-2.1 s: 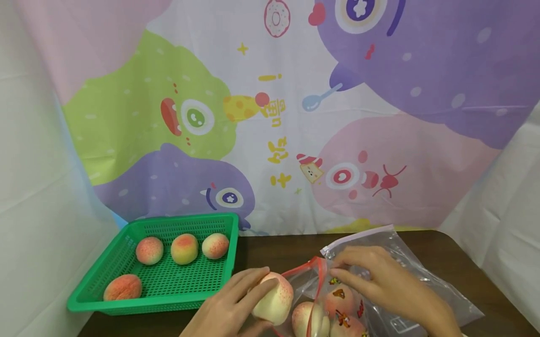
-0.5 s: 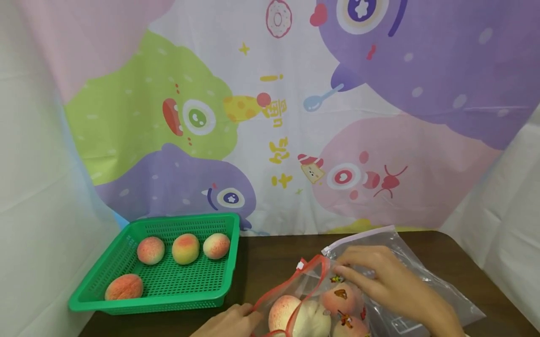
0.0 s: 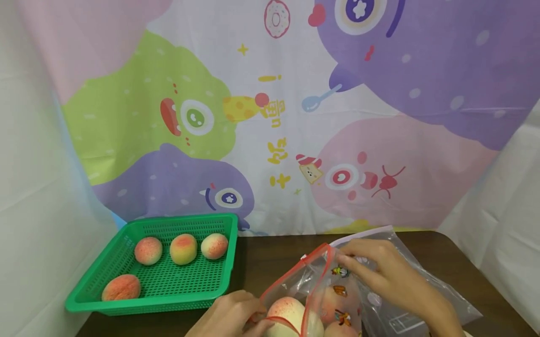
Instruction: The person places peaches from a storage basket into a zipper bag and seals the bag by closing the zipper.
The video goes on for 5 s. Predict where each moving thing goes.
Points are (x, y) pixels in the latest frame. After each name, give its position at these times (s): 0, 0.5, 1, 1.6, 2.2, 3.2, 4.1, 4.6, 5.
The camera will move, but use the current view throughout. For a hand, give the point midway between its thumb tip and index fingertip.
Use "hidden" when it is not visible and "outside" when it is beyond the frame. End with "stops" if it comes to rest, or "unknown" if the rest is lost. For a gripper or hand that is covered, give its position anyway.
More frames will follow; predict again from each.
pale yellow-pink peach: (285, 316) (283, 313) (280, 313) (273, 314) (269, 317) (245, 315) (248, 319) (241, 316) (241, 318)
clear bag with red zipper: (314, 296) (307, 291) (303, 290) (287, 290) (288, 295) (279, 298) (278, 300) (290, 291) (305, 294)
left hand: (265, 315) (262, 306) (263, 312) (246, 287) (245, 291) (222, 265) (220, 280) (222, 284) (225, 292)
right hand: (330, 259) (339, 245) (305, 313) (308, 300) (317, 304) (334, 245) (269, 300) (220, 280) (224, 284)

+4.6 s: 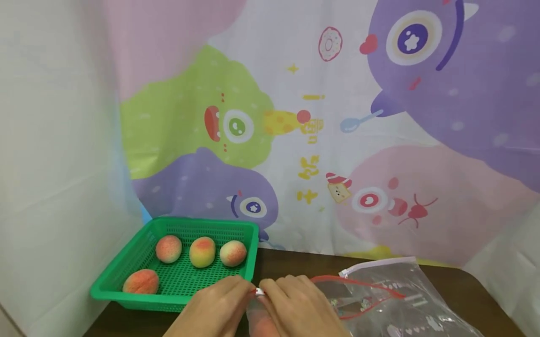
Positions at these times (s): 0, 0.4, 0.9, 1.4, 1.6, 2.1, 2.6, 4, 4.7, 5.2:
pale yellow-pink peach: (267, 327) (267, 329) (270, 332) (271, 333) (272, 334) stops
clear bag with red zipper: (325, 307) (340, 313) (340, 317) (341, 319) (341, 319) (314, 321) (307, 322) (302, 322) (303, 321) (306, 322)
left hand: (253, 292) (255, 300) (256, 304) (258, 305) (258, 307) (257, 306) stops
right hand: (257, 287) (257, 291) (260, 294) (263, 296) (266, 298) (272, 297) (277, 294) (285, 292) (289, 292) (293, 291)

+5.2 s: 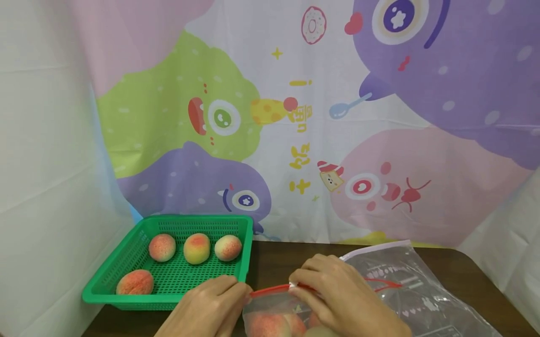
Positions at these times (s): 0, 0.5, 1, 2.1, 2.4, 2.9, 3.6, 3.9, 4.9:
clear bag with red zipper: (300, 314) (301, 312) (305, 311) (305, 309) stops
right hand: (286, 284) (290, 282) (297, 281) (304, 278) (306, 277) (309, 274) (313, 271) (314, 270) (323, 267)

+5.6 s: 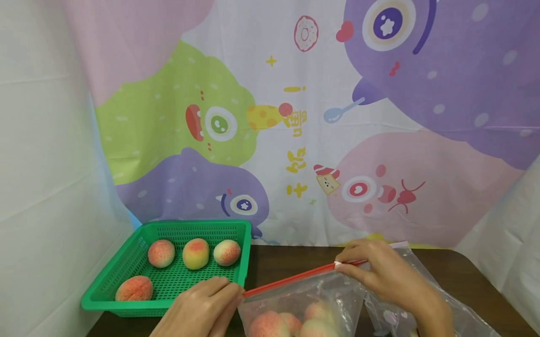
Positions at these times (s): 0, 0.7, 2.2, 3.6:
pale yellow-pink peach: (269, 328) (270, 327) (268, 327) (269, 271)
clear bag with red zipper: (302, 305) (301, 303) (299, 302) (296, 259)
left hand: (240, 297) (239, 299) (232, 294) (243, 210)
right hand: (327, 264) (333, 259) (356, 243) (332, 202)

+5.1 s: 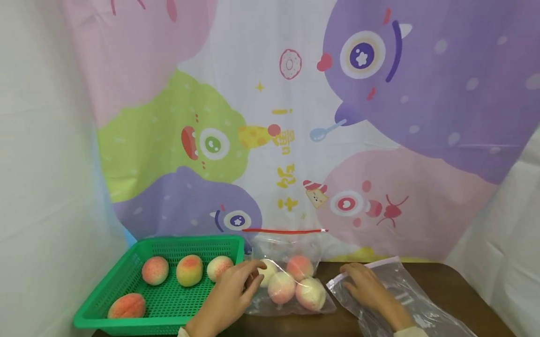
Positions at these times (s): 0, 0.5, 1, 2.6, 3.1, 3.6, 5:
clear bag with pale pink zipper: (398, 301) (403, 306) (391, 307) (306, 318) (323, 315) (341, 312) (326, 295)
left hand: (264, 267) (278, 288) (294, 307) unknown
right hand: (335, 273) (344, 285) (332, 287) (336, 330) (329, 324) (360, 289) (340, 320)

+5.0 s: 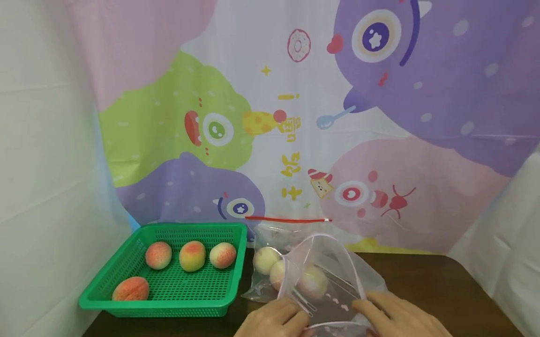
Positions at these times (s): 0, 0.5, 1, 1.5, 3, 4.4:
clear bag with pale pink zipper: (329, 286) (345, 298) (332, 303) (333, 304) (335, 308) (335, 310)
left hand: (308, 321) outside outside (294, 315) (226, 290) unknown
right hand: (342, 311) (380, 307) (363, 310) (367, 317) stops

